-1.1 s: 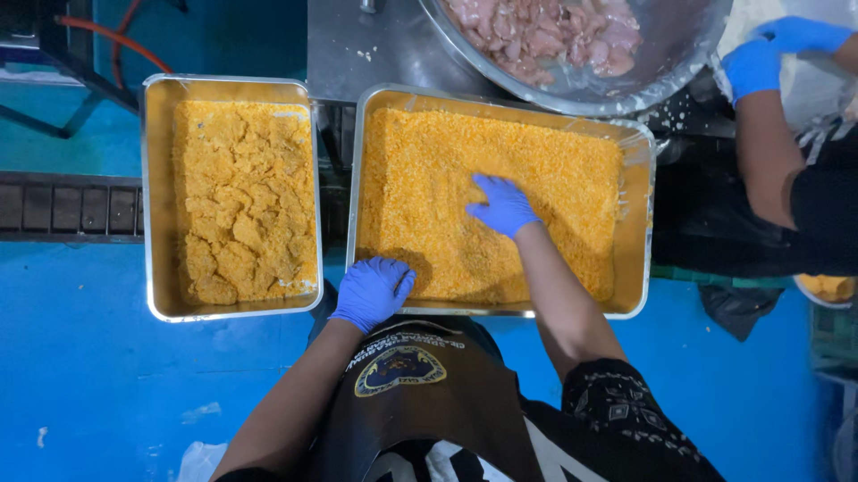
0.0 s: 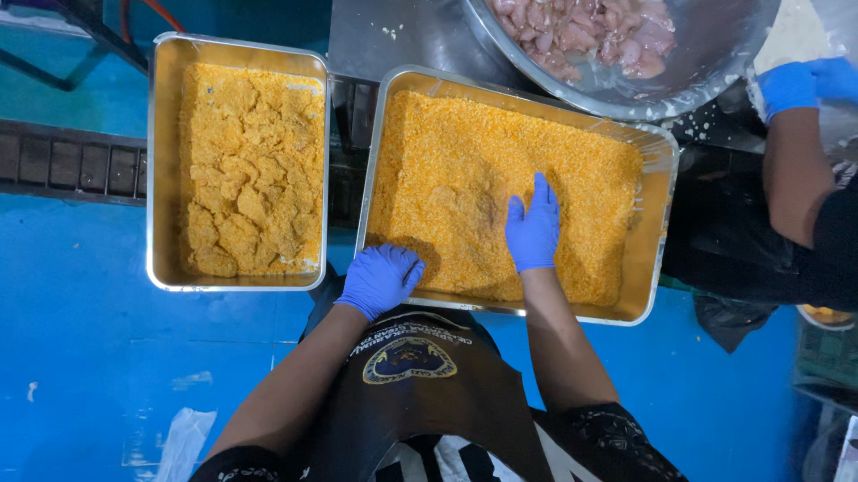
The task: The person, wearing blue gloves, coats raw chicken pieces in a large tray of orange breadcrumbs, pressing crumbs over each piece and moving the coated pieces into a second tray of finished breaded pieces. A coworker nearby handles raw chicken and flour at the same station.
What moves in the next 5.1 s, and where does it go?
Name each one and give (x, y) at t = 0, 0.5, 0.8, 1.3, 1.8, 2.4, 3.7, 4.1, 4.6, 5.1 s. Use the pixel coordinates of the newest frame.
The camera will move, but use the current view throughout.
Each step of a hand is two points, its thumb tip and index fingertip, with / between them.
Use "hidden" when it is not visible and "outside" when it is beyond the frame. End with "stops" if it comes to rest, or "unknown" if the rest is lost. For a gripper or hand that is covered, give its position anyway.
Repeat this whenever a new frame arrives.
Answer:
breaded chicken piece: (469, 208) (464, 206) (474, 205) (499, 178) (269, 119) hidden hidden hidden hidden hidden
large metal tray of orange breadcrumbs: (517, 195) (518, 195) (518, 193) (512, 188) (523, 187) (523, 197) (492, 206) stops
left hand: (421, 268)/(408, 263) (423, 267)/(408, 265) (426, 264)/(411, 264) (428, 265)/(420, 263) (431, 262)/(417, 262) (426, 266)/(414, 262) (453, 226)/(438, 183) (423, 198)/(401, 160) (417, 195)/(396, 173) (407, 230)/(382, 200)
right hand: (514, 201)/(537, 179) (472, 199)/(480, 189) (477, 210)/(484, 189) (498, 178)/(507, 155) (335, 96)/(346, 82) (414, 178)/(427, 121) (494, 219)/(500, 206) (600, 157)/(620, 143) (468, 163)/(473, 148) (575, 200)/(595, 182)

